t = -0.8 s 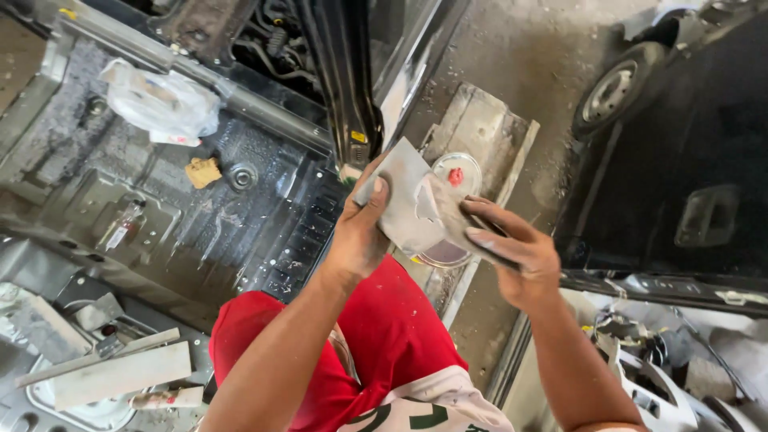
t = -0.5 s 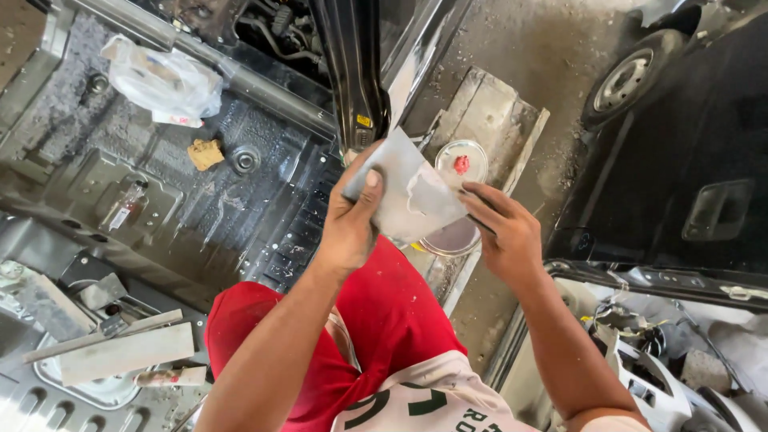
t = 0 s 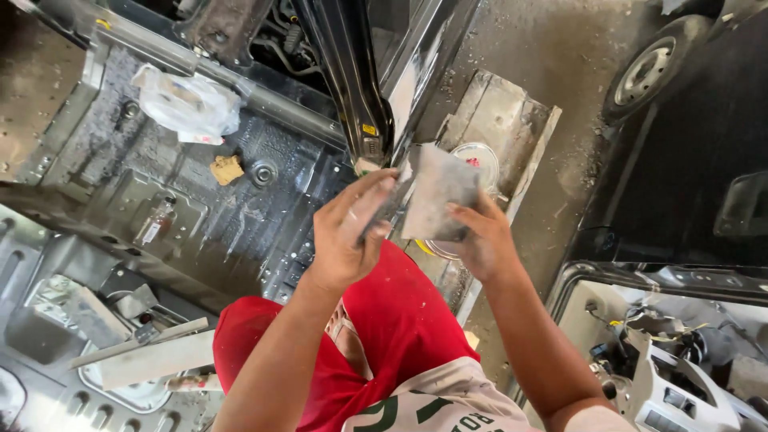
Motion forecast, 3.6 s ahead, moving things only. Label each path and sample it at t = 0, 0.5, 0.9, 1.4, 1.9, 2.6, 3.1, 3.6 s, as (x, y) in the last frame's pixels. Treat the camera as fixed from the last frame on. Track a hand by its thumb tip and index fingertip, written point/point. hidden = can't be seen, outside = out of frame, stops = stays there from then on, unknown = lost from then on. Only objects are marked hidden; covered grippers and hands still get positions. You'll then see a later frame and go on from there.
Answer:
square metal putty spreader: (386, 204) (392, 229) (350, 228) (351, 222) (400, 216) (348, 232) (335, 240) (388, 268)
square metal putty spreader: (440, 194) (456, 166) (412, 214) (451, 195) (448, 194) (420, 232) (379, 229) (401, 202)
left hand: (388, 227)/(393, 183) (396, 228)/(393, 187) (327, 217)/(327, 174) (322, 210)/(339, 193) (414, 254)/(411, 207) (321, 223)/(336, 232) (311, 216)/(320, 207) (390, 247)/(369, 272)
right hand: (446, 212)/(444, 194) (468, 193)/(467, 189) (417, 240)/(409, 228) (461, 196)/(453, 186) (457, 198)/(452, 185) (427, 233)/(419, 213) (392, 223)/(386, 191) (419, 207)/(414, 195)

